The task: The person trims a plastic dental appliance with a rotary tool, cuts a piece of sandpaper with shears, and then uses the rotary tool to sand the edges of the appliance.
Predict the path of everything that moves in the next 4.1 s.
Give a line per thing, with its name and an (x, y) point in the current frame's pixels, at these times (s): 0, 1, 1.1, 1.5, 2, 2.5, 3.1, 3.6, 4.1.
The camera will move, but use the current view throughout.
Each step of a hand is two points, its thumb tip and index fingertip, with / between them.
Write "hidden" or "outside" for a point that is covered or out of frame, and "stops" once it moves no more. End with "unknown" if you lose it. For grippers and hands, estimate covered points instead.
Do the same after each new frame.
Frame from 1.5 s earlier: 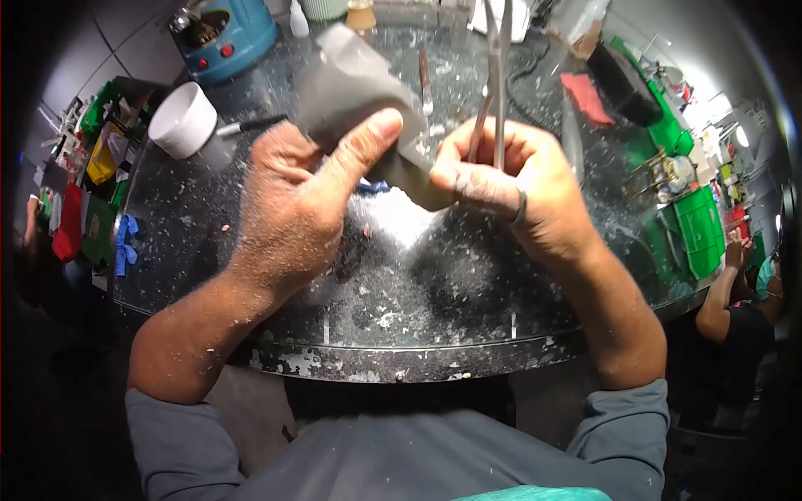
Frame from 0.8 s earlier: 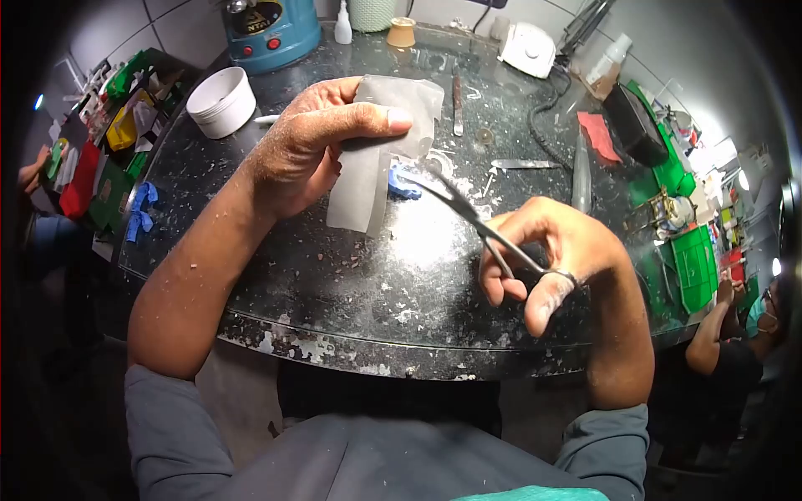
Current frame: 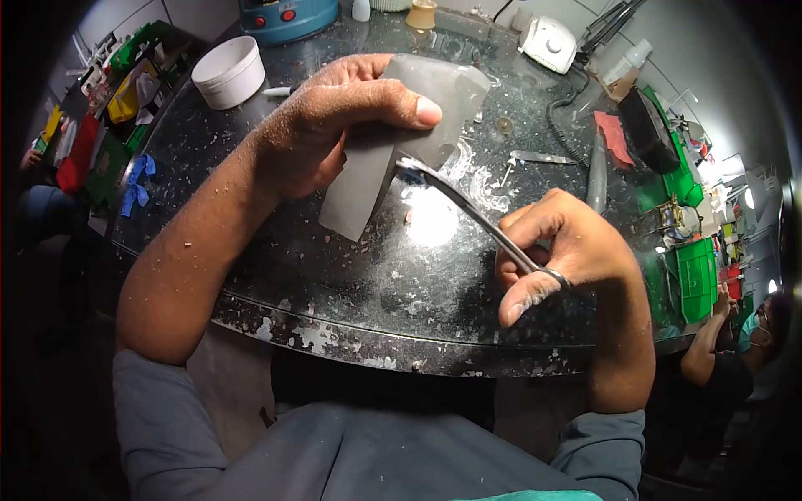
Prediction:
gray sandpaper sheet: (401, 132) (416, 37) (430, 61) (436, 66) (477, 140) (477, 113) (477, 86) (485, 112) (481, 114)
metal shears: (474, 213) (490, 167) (493, 173) (493, 176) (498, 199) (493, 202) (498, 179) (493, 188) (503, 193)
left hand: (432, 107)/(440, 113) (409, 7)/(424, 7) (423, 24)/(427, 22) (406, 17)/(420, 39) (474, 104)/(471, 124) (481, 106)/(471, 132) (480, 127)/(471, 121) (482, 135)/(474, 132) (488, 148)/(487, 130)
right hand: (506, 325)/(521, 283) (470, 293)/(490, 225) (463, 294)/(478, 221) (475, 292)/(485, 218) (471, 311)/(456, 203) (466, 309)/(469, 212) (468, 283)/(485, 212) (468, 293)/(491, 212) (475, 305)/(480, 222)

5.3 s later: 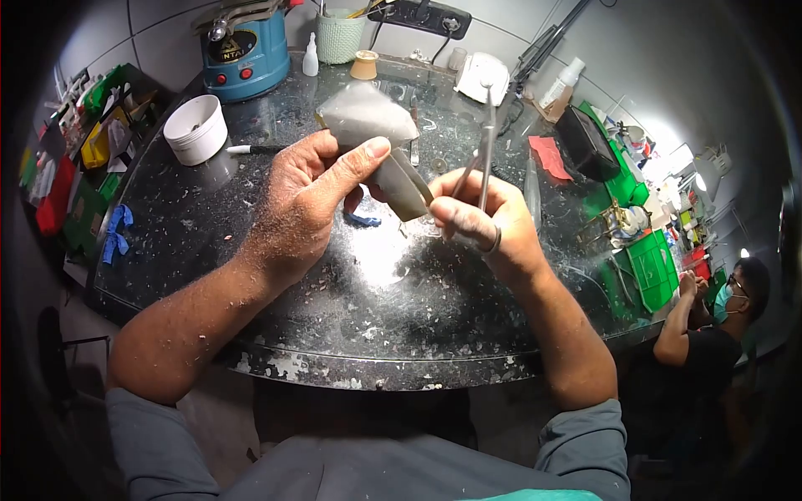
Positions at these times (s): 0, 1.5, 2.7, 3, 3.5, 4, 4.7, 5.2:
gray sandpaper sheet: (373, 133) (308, 121) (287, 136) stops
metal shears: (486, 157) (516, 154) (463, 205) (472, 216) (483, 209) (475, 180) (540, 130) (580, 163)
small sandpaper strip: hidden (438, 165) (414, 191) (412, 201) (411, 205) (410, 208) (423, 189) (399, 161)
left hand: (379, 147)/(380, 165) (319, 88)/(295, 122) (410, 198)/(423, 201) (398, 188)/(418, 189) (416, 231)/(435, 214) (409, 217)/(421, 190) (402, 185)/(408, 185) (382, 155)/(388, 155)
right hand: (433, 205)/(429, 198) (448, 188)/(453, 179) (422, 219)/(419, 193) (424, 217)/(421, 195) (425, 217)/(430, 197) (422, 212)/(426, 200) (458, 177)/(459, 172) (559, 186)/(579, 157)

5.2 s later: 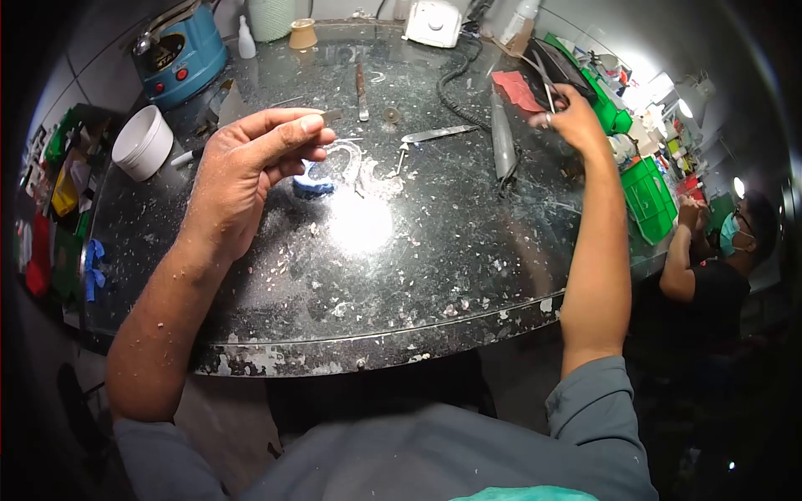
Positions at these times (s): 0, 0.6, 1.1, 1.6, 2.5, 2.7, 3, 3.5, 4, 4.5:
metal shears: (546, 85) (523, 121) (512, 116) stops
small sandpaper strip: (330, 116) (319, 102) (317, 101) (356, 128) (361, 142) (352, 144) (356, 140) (353, 136) stops
left hand: (307, 114)/(320, 114) (291, 104)/(311, 102) (292, 107)/(310, 108) (332, 136)/(344, 130) (352, 167)/(342, 173) (349, 167)/(343, 170) (347, 162)/(345, 162) (342, 158)/(348, 154) (337, 144)/(349, 140) (336, 137)/(348, 149)
right hand: (532, 119)/(549, 87) (523, 146)/(530, 106) (516, 116)/(531, 108) (371, 139)/(371, 122) (373, 149)/(381, 134) (370, 153)/(372, 141) (372, 150)/(373, 133) (372, 145)/(370, 127) (377, 153)/(363, 133) (371, 156)/(363, 123)

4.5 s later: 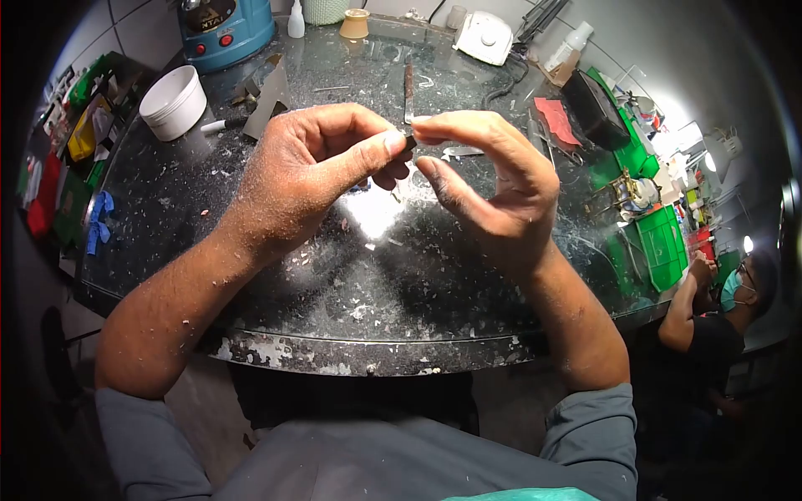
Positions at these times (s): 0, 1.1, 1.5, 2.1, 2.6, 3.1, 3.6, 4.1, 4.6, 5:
small sandpaper strip: (410, 140) (423, 142) hidden hidden hidden (456, 51) (418, 55) (443, 73) (450, 82) (448, 82)
gray rotary tool handpiece: (537, 169) (537, 169) (537, 169) (530, 149) (575, 208) (392, 205) (394, 201) (395, 222) stops
left hand: (398, 138)/(404, 151) (406, 154)/(413, 144) (522, 147)/(479, 135) (551, 150)/(515, 133) (594, 106)/(568, 95) (366, 69)/(415, 209) (377, 72)/(416, 205) (401, 87)/(411, 238) (394, 90)/(430, 215) (414, 89)/(410, 241)
right hand: (427, 164)/(429, 129) (448, 153)/(441, 141) (606, 100)/(606, 99) (586, 107)/(586, 103) (585, 95)/(587, 90) (502, 67)/(490, 23) (493, 42)/outside (499, 62)/(462, 18) (501, 60)/(459, 12) (497, 72)/(463, 6)

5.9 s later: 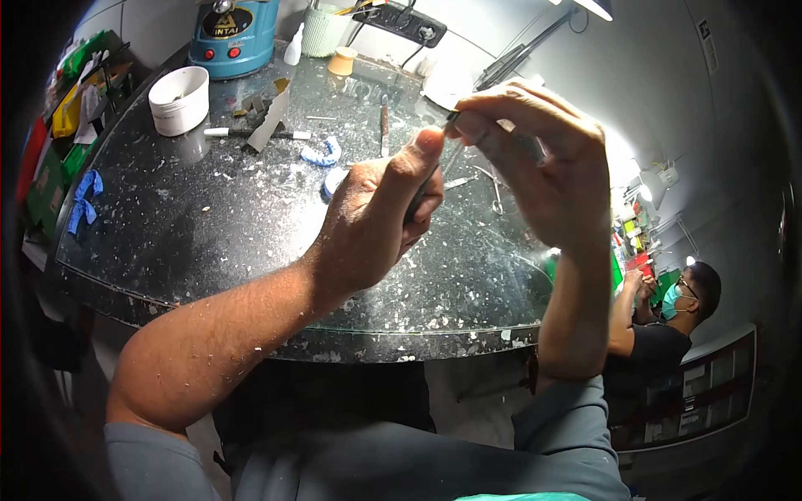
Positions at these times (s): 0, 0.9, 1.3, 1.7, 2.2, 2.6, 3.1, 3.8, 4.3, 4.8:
small sandpaper strip: (451, 119) (497, 88) (511, 79) hidden hidden hidden hidden hidden hidden hidden
gray rotary tool handpiece: (417, 198) (583, 234) (566, 145) (522, 119) (482, 108) (477, 109) stops
clear plastic dental appliance: hidden hidden hidden (368, 178) (368, 178) (368, 178) (368, 181) (381, 166) (389, 145) (387, 139)
left hand: (423, 121)/(412, 217) (652, 212)/(609, 181) (495, 142)/(499, 105) (374, 166)/(377, 152) (361, 178)/(367, 155) (357, 177)/(356, 156) (357, 181)/(358, 161) (376, 171)/(377, 155) (387, 158)/(387, 159) (389, 150)/(388, 156)
right hand: (468, 124)/(460, 103) (588, 249)/(442, 216) (591, 134)/(555, 104) (495, 88)/(494, 88) (466, 91)/(471, 82) (462, 94)/(467, 81) stops

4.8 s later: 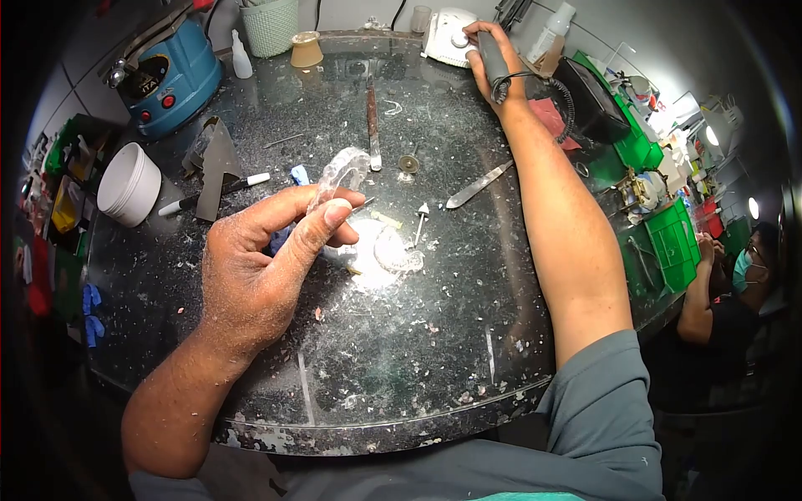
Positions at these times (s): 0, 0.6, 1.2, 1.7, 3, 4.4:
small sandpaper strip: hidden hidden (431, 118) hidden (304, 238) hidden
gray rotary tool handpiece: (494, 61) (482, 56) (547, 283) (485, 304) (445, 361) (500, 60)
clear plastic dental appliance: (342, 174) (311, 166) (393, 242) (372, 257) (318, 236) (327, 218)
left hand: (338, 206)/(353, 200) (286, 175)/(338, 211) (413, 295)/(392, 226) (379, 249)/(384, 214) (337, 240)/(341, 198) (347, 218)/(348, 186)
right hand: (472, 50)/(472, 27) (404, 22)/(405, 12) (435, 221)/(463, 171) (394, 254)/(405, 196) (366, 321)/(381, 275) (474, 42)/(479, 25)

